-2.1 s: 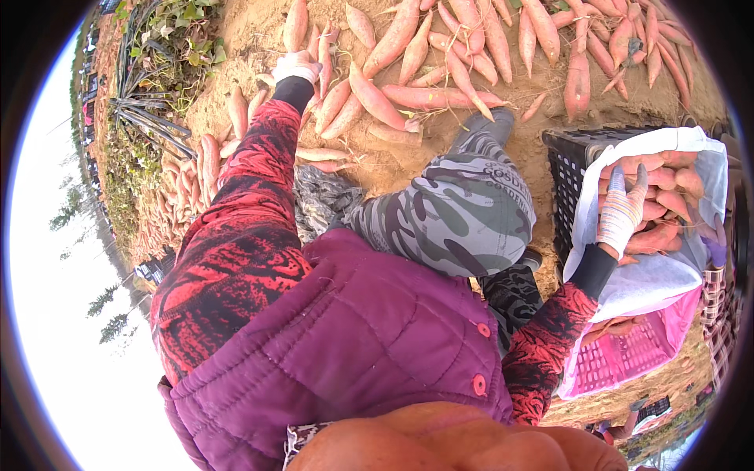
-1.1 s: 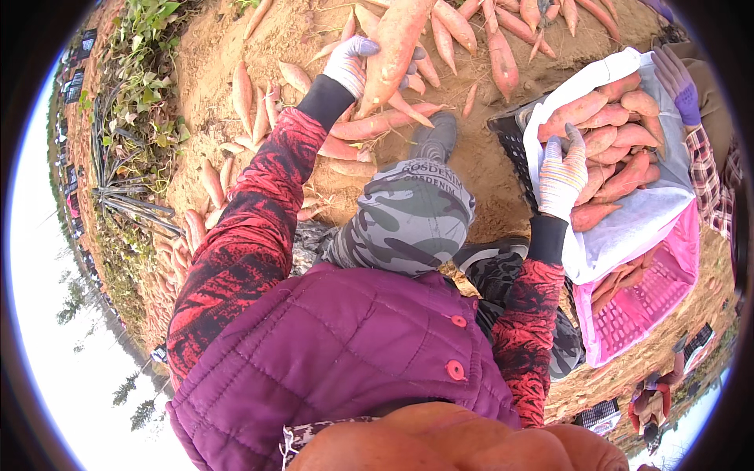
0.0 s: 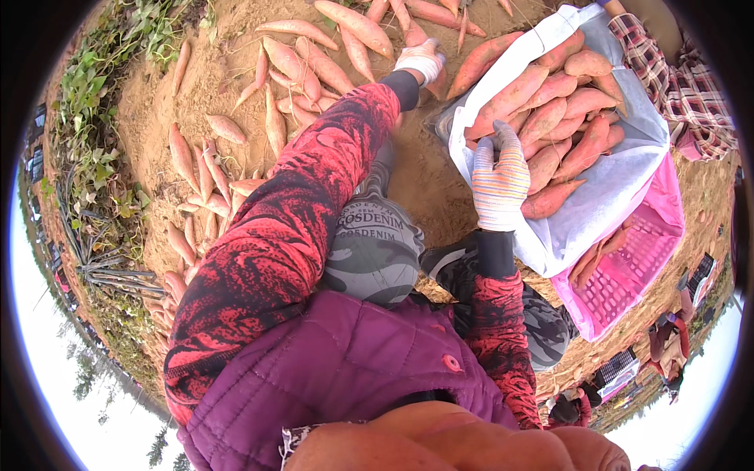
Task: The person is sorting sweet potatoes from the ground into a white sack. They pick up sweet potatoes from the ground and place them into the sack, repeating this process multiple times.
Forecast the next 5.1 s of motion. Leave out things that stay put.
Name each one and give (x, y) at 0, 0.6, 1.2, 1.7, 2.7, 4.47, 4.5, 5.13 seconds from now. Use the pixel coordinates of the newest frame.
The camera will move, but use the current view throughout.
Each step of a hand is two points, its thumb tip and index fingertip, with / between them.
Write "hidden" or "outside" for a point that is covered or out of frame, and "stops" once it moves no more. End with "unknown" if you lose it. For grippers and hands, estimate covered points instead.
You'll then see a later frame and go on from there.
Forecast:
thick pink sweet potato: (426, 61) (454, 131) (525, 126) stops
tapered pink sweet potato: (353, 26) (353, 26) (353, 26) (370, 32) (423, 86) stops
smooth pink sweet potato: (289, 62) (289, 62) (289, 62) (296, 66) (308, 72) (419, 48) stops
large pale sweet potato with root: hidden hidden hidden hidden hidden (318, 55) (320, 52) (477, 145)
left hand: (440, 54)/(434, 45) (385, 127)/(409, 96) (232, 141)/(208, 124) (365, 21)/(364, 16) (293, 47)/(288, 46) (317, 66)/(320, 56) (322, 67)/(326, 57) (428, 139)/(451, 93)
right hand: (492, 142)/(500, 124) (414, 147)/(486, 103) (495, 142)/(524, 117) (507, 152)/(516, 137) (509, 149)/(517, 136) (458, 88)/(467, 66) (455, 89)/(461, 68) (446, 113)/(482, 83)

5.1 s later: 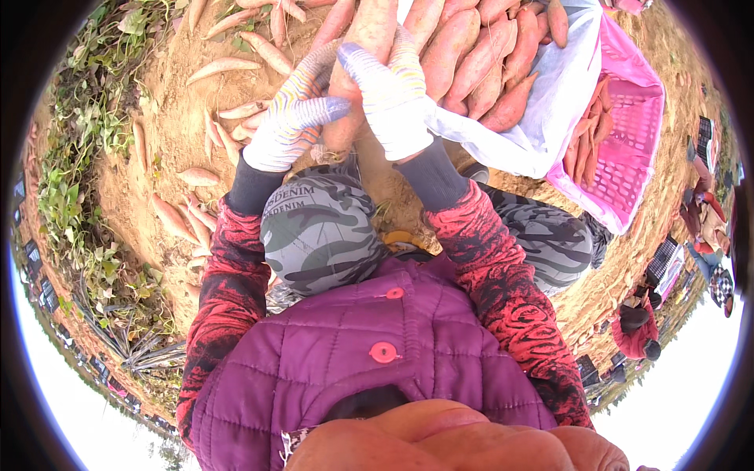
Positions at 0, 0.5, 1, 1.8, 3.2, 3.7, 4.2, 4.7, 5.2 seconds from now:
large pale sweet potato with root: (359, 65) (430, 99) (498, 93) (532, 100) (494, 102) hidden hidden hidden hidden
pointed orange sweet potato: hidden hidden hidden hidden (339, 99) (525, 89) hidden hidden hidden
long bent sweet potato: hidden hidden hidden hidden (284, 128) (236, 109) (332, 58) (507, 71) (425, 23)
left hand: (336, 90)/(345, 47) (383, 131)/(405, 118) (275, 94)/(290, 83) (138, 167)/(136, 160) (292, 107)/(294, 100) (247, 104)/(239, 91) (331, 97)/(314, 46) (342, 93)/(355, 62) (249, 178)/(245, 163)
right hand: (342, 62)/(369, 25) (431, 66)/(429, 42) (522, 57)/(500, 40) (528, 68)/(565, 44) (337, 132)/(342, 81) (506, 102)/(539, 72) (472, 89)/(471, 71) (513, 58)/(518, 39) (401, 50)/(439, 17)

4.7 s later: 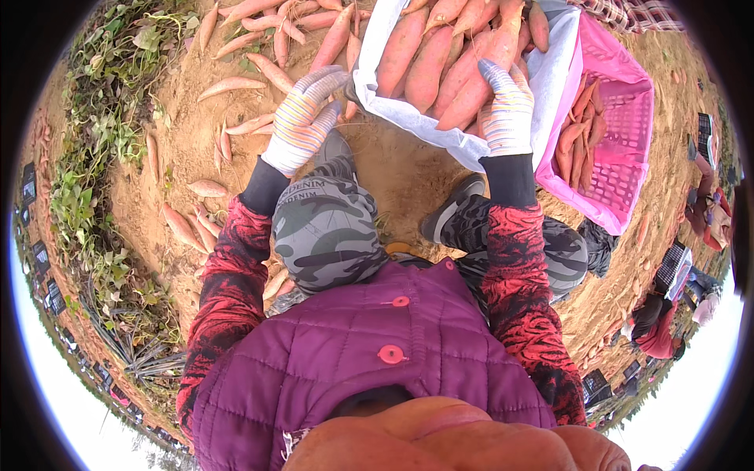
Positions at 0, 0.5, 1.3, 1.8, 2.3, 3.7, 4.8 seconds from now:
long bent sweet potato: (483, 77) (411, 40) hidden hidden hidden hidden hidden
slender pale sweet potato: (276, 81) (276, 81) (261, 91) (258, 117) (235, 117) (491, 81) hidden
long thin sweet potato: (280, 173) (280, 173) (280, 173) hidden hidden (297, 166) (258, 242)
left hand: (334, 107)/(344, 78) (255, 190)/(251, 176) (265, 114)/(268, 91) (253, 149)/(273, 126) (238, 144)/(254, 123) (294, 185)/(282, 167) (234, 204)/(235, 204)
right hand: (485, 62)/(492, 45) (390, 66)/(423, 33) (393, 78)/(399, 59) (332, 85)/(329, 55) (221, 105)/(243, 96) (481, 81)/(499, 58) (481, 88)/(491, 73)

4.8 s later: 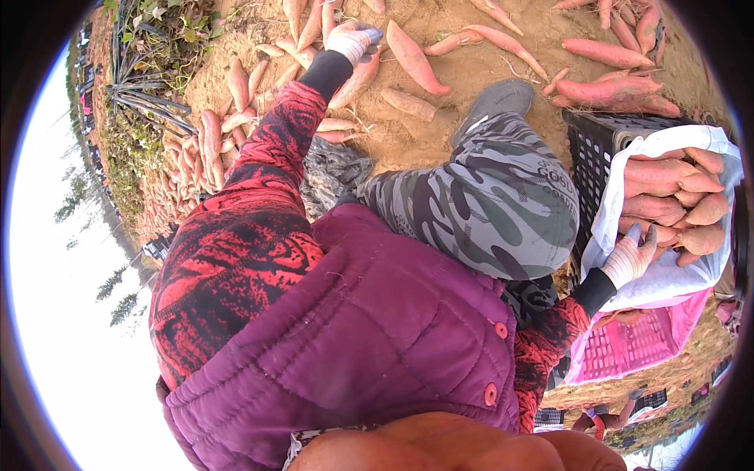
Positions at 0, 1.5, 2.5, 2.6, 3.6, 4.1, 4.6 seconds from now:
long thin sweet potato: (357, 78) (357, 78) (373, 86) (379, 94) (467, 72) (528, 65) (627, 116)
plump sweet potato: (415, 59) hidden hidden hidden (631, 104) (682, 277) (658, 219)
left hand: (378, 29)/(377, 29) (334, 69)/(329, 60) (381, 84)/(373, 75) (386, 96)/(378, 84) (551, 126)/(571, 87) outside/(483, 7) (566, 58)/(581, 71)
right hand: (637, 225)/(650, 226) (652, 185)/(678, 200) (647, 187)/(674, 205) (647, 187)/(674, 205) (599, 89)/(627, 77) (661, 233)/(693, 276) (643, 202)/(662, 208)

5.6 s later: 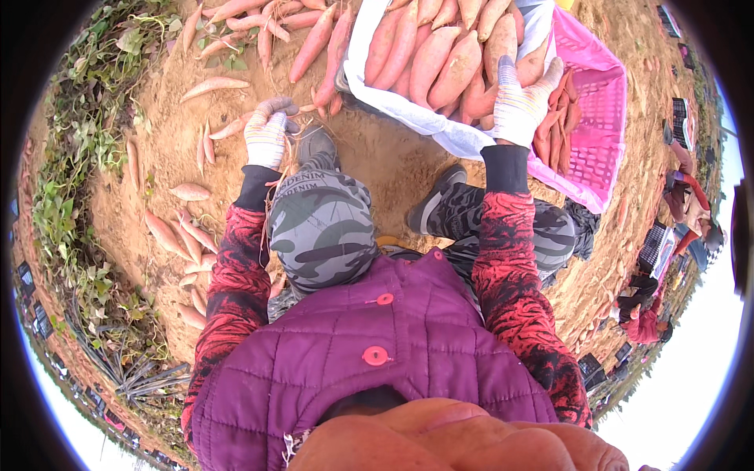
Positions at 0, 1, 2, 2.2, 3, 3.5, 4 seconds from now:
long reddish sweet potato: hidden hidden (233, 291) (233, 286) (215, 302) (228, 194) (329, 114)
left hand: (283, 113)/(289, 101) (215, 224)/(213, 225) (208, 302)/(208, 298) (237, 281)/(227, 277) (219, 294)/(212, 293) (218, 207)/(194, 152) (325, 196)/(319, 175)
right hand: (504, 60)/(550, 54) (423, 119)/(431, 111) (461, 84)/(445, 68) (464, 90)/(458, 73) (451, 94)/(440, 69) (187, 191)/(185, 119) (314, 85)/(319, 73)

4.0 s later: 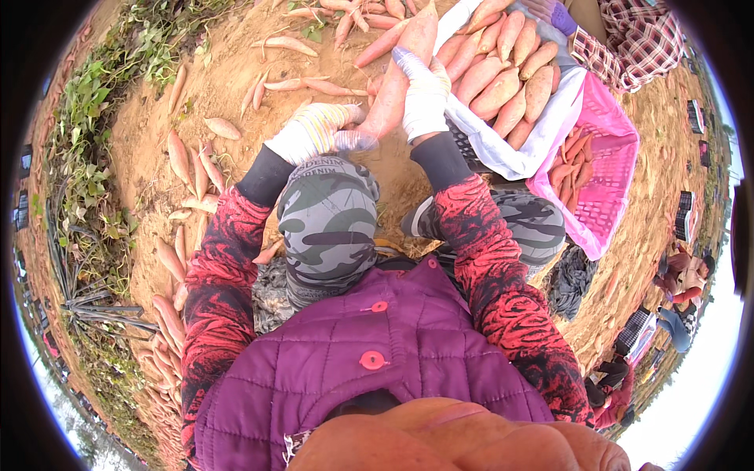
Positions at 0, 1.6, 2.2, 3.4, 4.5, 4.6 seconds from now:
blunt pink sweet potato: hidden (208, 240) (206, 145) (484, 48) hidden hidden
large pointed sweet potato: hidden hidden hidden (159, 174) (185, 166) (192, 171)
left hand: (369, 143)/(368, 129) (211, 239)/(207, 235) (170, 142)/(183, 123) (260, 163)/(272, 159) (177, 150)/(180, 149) (174, 156)/(177, 153)
right hand: (399, 51)/(402, 47) (483, 92)/(482, 85) (303, 96)/(306, 53) (466, 63)/(490, 60) (291, 138)/(284, 128) (288, 140)/(280, 131)

